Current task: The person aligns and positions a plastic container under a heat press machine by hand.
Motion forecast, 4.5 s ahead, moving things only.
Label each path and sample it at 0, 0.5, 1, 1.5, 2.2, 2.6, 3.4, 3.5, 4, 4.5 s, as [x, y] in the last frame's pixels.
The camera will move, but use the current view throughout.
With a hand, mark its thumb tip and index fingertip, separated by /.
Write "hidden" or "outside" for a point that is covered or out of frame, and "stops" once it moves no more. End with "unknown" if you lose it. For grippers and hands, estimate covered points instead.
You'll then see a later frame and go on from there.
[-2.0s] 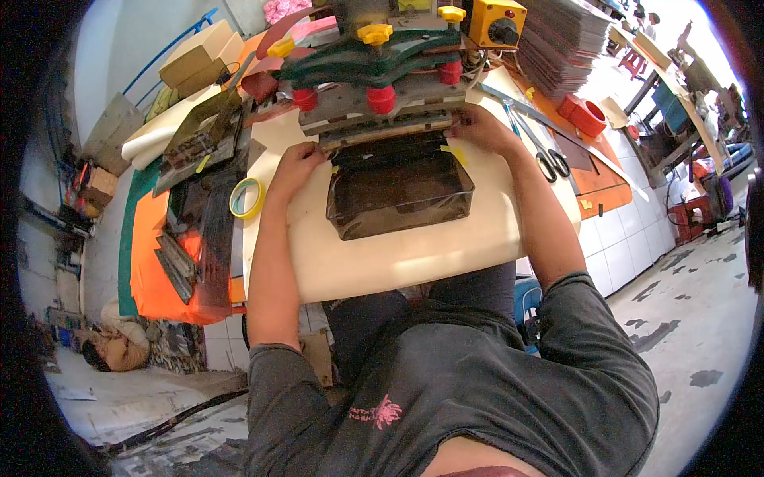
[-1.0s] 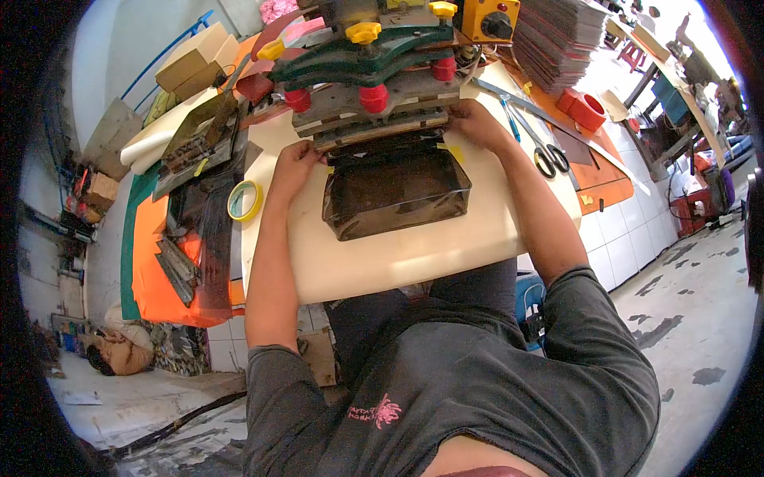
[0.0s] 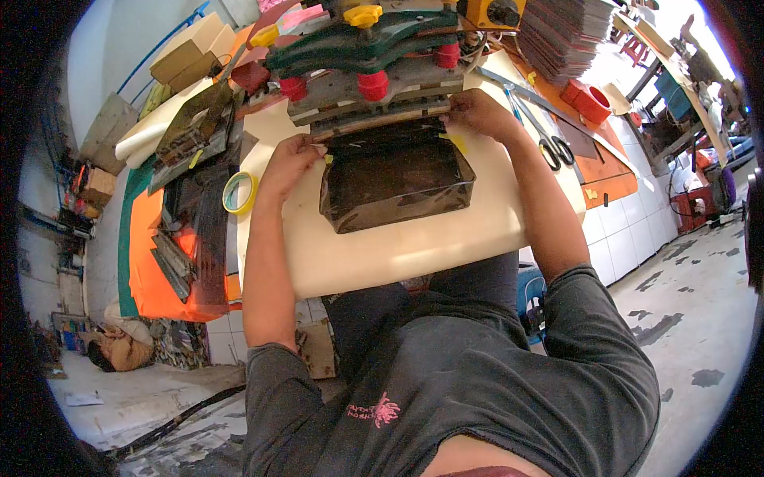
left hand: [323, 148]/[323, 144] [320, 148]/[321, 145] [319, 145]/[323, 141] [322, 143]/[330, 140] [313, 140]/[321, 134] [329, 144]/[340, 138] unknown
right hand: [442, 122]/[451, 119] [443, 126]/[450, 124] [448, 128]/[450, 126] [451, 125]/[448, 127] [452, 125]/[447, 121] [449, 117]/[446, 114] [446, 120]/[437, 118] [444, 119]/[431, 116] [440, 121]/[422, 114] [437, 119]/[426, 112]

